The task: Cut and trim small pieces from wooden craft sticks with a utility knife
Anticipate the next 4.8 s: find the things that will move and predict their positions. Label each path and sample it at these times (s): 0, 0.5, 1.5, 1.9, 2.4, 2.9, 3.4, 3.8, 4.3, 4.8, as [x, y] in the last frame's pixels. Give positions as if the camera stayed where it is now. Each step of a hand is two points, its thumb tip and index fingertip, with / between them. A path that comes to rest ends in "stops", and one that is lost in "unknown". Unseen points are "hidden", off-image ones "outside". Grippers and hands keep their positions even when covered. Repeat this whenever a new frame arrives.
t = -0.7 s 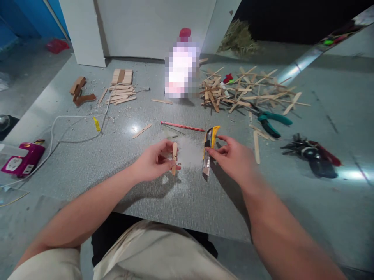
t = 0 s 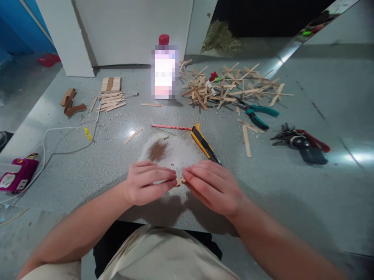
slotted wooden craft stick: [180, 181] [184, 193] [185, 185] [186, 178] [184, 176] [183, 178] [180, 181] [181, 182] [182, 183] [188, 179]
left hand: [173, 185]/[174, 189] [174, 197]/[171, 204] [180, 193]/[176, 192] [177, 196]/[174, 200] [176, 194]/[178, 193] [174, 184]/[175, 184] [175, 176]/[172, 180] [173, 178]/[172, 183] [168, 168]/[165, 169] [167, 168]/[165, 170]
right hand: [189, 179]/[181, 180] [189, 186]/[190, 197] [184, 189]/[185, 177] [182, 189]/[186, 172] [182, 183]/[186, 171] [181, 179]/[185, 173] [182, 177]/[181, 175] [184, 178]/[182, 176] [186, 174]/[185, 181] [193, 172]/[192, 178]

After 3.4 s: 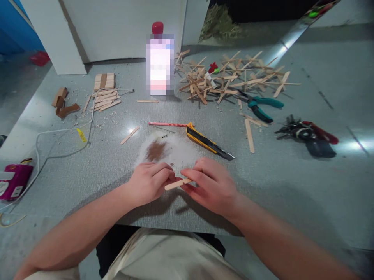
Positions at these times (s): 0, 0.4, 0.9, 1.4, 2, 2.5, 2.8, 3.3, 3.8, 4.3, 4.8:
slotted wooden craft stick: [179, 184] [181, 184] [182, 185] [188, 180] [184, 174] [181, 176] [180, 178] [178, 177] [178, 177] [182, 166] [171, 161]
thin wooden sliver: hidden hidden [163, 168] [163, 168] [163, 169] [162, 172] [161, 174] [160, 177] hidden hidden hidden
left hand: [174, 178]/[171, 181] [172, 180]/[171, 185] [166, 170]/[164, 171] [166, 169]/[163, 172] [165, 170]/[163, 172] [176, 182]/[178, 182] [171, 185]/[171, 190] [170, 181]/[168, 186] [168, 182]/[169, 186] [176, 176]/[175, 162] [173, 173]/[173, 163]
right hand: [181, 179]/[180, 177] [183, 180]/[181, 179] [186, 175]/[185, 183] [193, 172]/[193, 179] [193, 172]/[192, 177] [188, 172]/[187, 180] [188, 174]/[186, 183] [191, 177]/[183, 180] [183, 181]/[178, 176] [182, 173]/[184, 158] [198, 148]/[201, 141]

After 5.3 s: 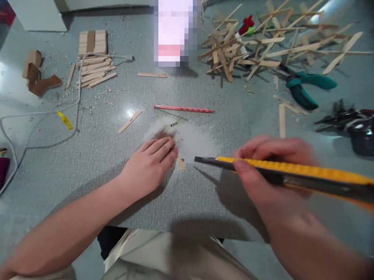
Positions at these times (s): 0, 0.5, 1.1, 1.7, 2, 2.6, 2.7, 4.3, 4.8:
yellow and black utility knife: [226, 154] [233, 193] [229, 192] [217, 195] [214, 200] [220, 190] [218, 190] [206, 193] [206, 196]
slotted wooden craft stick: [180, 159] [177, 157] [177, 158] [178, 159] [180, 157] [182, 155] [180, 154] [195, 193] [196, 202]
left hand: [172, 164]/[179, 152] [168, 165]/[174, 151] [168, 165]/[174, 151] [175, 149]/[172, 153] [171, 149]/[172, 155] [169, 149]/[172, 155] [169, 149]/[171, 155] [168, 189]/[170, 201] [172, 196]/[162, 207]

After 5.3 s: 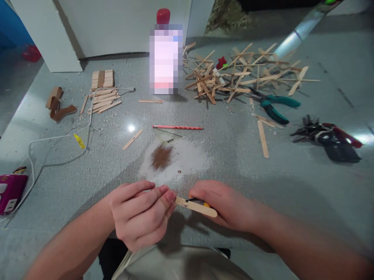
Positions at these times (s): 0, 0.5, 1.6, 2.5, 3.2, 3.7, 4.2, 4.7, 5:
yellow and black utility knife: [200, 202] [199, 200] [206, 175] [224, 160] stops
slotted wooden craft stick: [192, 205] [194, 205] [174, 179] [198, 191] [197, 191] [202, 194] stops
thin wooden sliver: hidden hidden [150, 188] hidden hidden hidden hidden [187, 185] hidden
right hand: [195, 206]/[189, 204] [197, 206]/[191, 207] [200, 181]/[198, 175] [205, 196]/[202, 196] [208, 196]/[203, 197] [210, 198]/[208, 200] [207, 201]/[205, 204] stops

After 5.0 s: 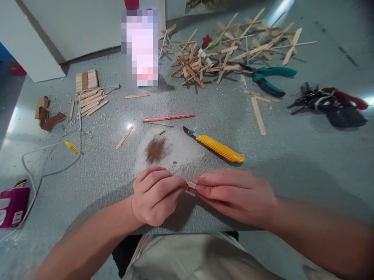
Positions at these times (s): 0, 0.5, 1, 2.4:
yellow and black utility knife: [216, 146] [216, 146] [216, 146] [215, 121]
slotted wooden craft stick: [192, 185] [191, 184] [193, 185] [157, 152]
left hand: [180, 191]/[184, 193] [180, 178]/[186, 184] [179, 183]/[187, 188] [145, 151]/[151, 151]
right hand: [200, 191]/[197, 195] [198, 189]/[196, 197] [200, 188]/[201, 200] [237, 145]/[210, 114]

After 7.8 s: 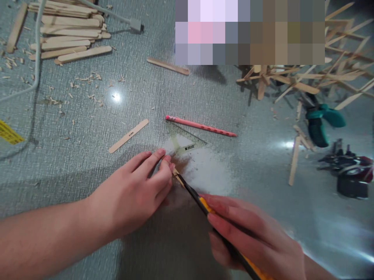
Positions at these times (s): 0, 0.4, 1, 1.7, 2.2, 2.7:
yellow and black utility knife: hidden [221, 233] [217, 233] [211, 232] [211, 233] hidden

